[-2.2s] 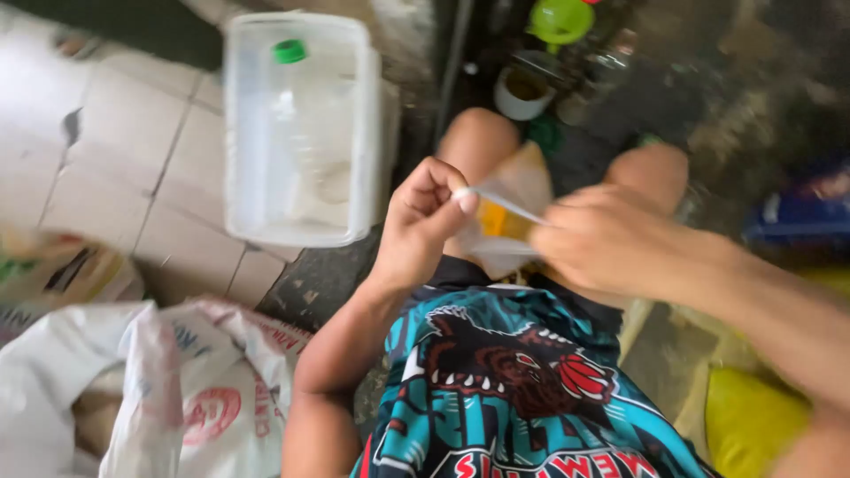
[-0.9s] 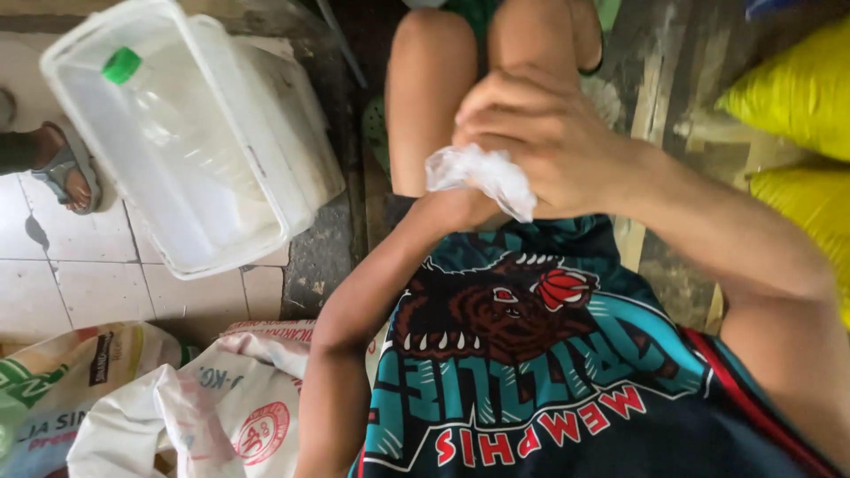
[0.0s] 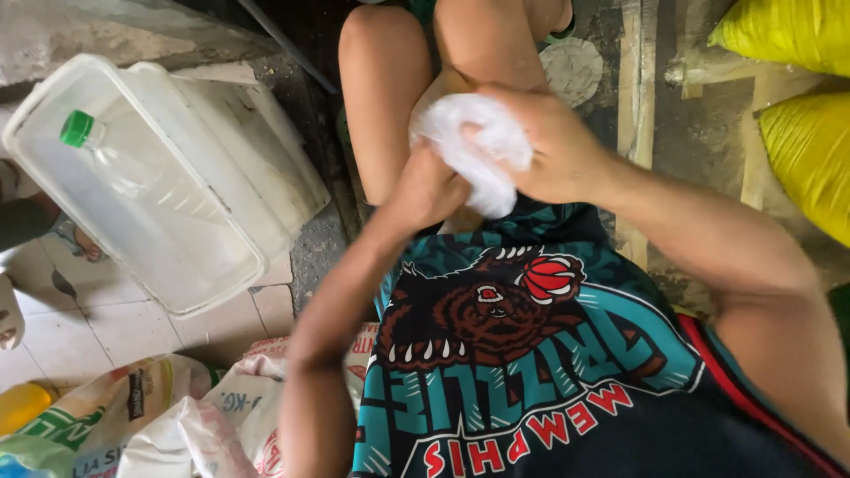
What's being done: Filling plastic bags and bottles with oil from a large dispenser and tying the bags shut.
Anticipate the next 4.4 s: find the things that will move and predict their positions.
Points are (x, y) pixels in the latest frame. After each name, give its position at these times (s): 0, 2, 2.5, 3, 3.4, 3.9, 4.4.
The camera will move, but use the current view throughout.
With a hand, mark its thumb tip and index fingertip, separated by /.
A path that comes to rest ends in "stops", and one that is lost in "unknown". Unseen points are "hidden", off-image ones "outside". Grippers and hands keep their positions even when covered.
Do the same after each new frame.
small plastic bag of oil: (458, 146) (464, 207) (468, 210) (500, 164) (513, 174) (488, 228) (519, 179)
left hand: (493, 172)/(499, 166) (473, 124)/(478, 119) (472, 150)/(473, 165) (477, 146)/(508, 119) (502, 154)/(511, 159) (497, 185)/(504, 185) (508, 212)/(516, 172)

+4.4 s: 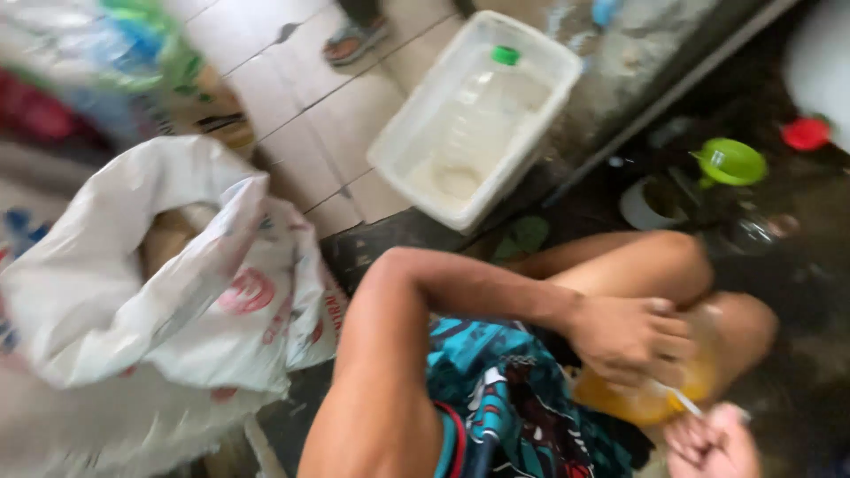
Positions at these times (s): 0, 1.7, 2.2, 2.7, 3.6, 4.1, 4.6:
small plastic bag of oil: (647, 382) (703, 459) hidden hidden hidden hidden hidden
large clear plastic bottle: (477, 126) (477, 126) (477, 126) (477, 126) (477, 126) (477, 117) (787, 251)
green bottle cap: (505, 56) (505, 56) (505, 56) (505, 56) (505, 56) (502, 45) outside
left hand: (653, 388)/(684, 378) (644, 373)/(665, 390) outside/(790, 469) (746, 400)/(759, 382) (512, 84)/(507, 85) (511, 61)/(500, 24) outside
right hand: (710, 404)/(707, 438) outside/(673, 473) unknown

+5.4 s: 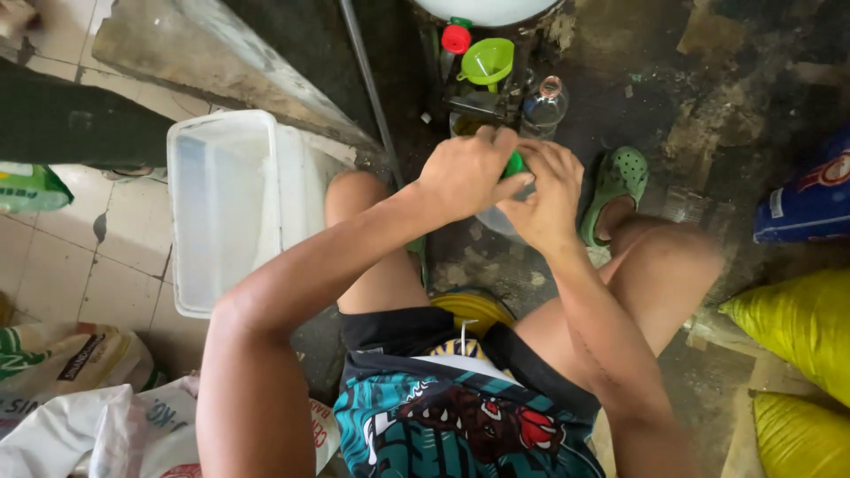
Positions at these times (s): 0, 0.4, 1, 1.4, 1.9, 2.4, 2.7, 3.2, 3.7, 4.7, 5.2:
large clear plastic bottle: (510, 202) (535, 176) (508, 169) (494, 153) (449, 104) (443, 76) (449, 71) (471, 69) (466, 70) (451, 58) (446, 65)
green bottle cap: (511, 165) (498, 169) (485, 215) (484, 223) (484, 231) stops
left hand: (524, 180)/(505, 145) (502, 194)/(484, 156) (473, 231)/(457, 205) (475, 208)/(460, 204) (463, 150)/(455, 154) (456, 127)/(443, 127) (452, 125)/(430, 107) (436, 79)/(434, 60) (467, 39)/(440, 44) (449, 32)/(444, 67) (437, 70)/(428, 75)
right hand: (497, 184)/(509, 156) (494, 182)/(504, 155) (504, 154)/(530, 128) (481, 125)/(502, 96) (446, 69)/(466, 51) (440, 75)/(472, 52) (444, 73)/(475, 52) (447, 70)/(474, 48) (447, 72)/(476, 47) (450, 59)/(469, 39) (441, 68)/(473, 36)

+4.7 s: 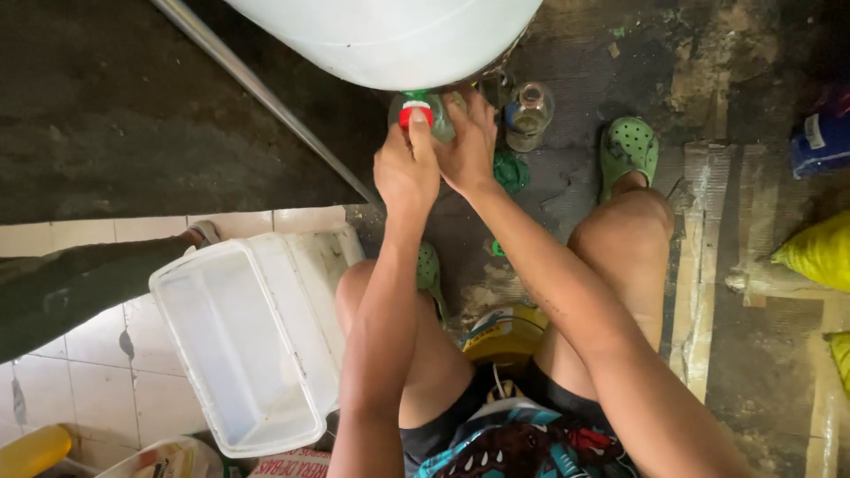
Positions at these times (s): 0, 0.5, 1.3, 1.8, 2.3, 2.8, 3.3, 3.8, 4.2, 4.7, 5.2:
left hand: (416, 117)/(420, 145) (414, 151)/(405, 155) (437, 167)/(398, 141) stops
right hand: (423, 126)/(437, 98) (415, 135)/(440, 91) (420, 158)/(446, 80) (428, 149)/(462, 89) stops

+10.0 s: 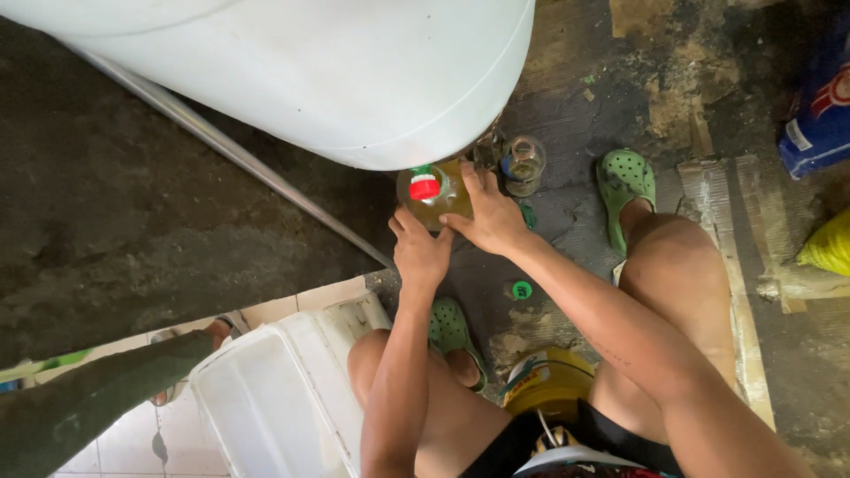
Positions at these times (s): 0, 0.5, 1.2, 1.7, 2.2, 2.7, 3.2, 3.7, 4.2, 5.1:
left hand: (450, 231)/(407, 212) (450, 230)/(409, 212) (452, 229)/(410, 214) (451, 226)/(410, 211) (450, 231)/(407, 210) (451, 230)/(407, 210) (452, 230)/(409, 210) (449, 230)/(408, 211) (451, 234)/(407, 208) (426, 201)/(424, 217)

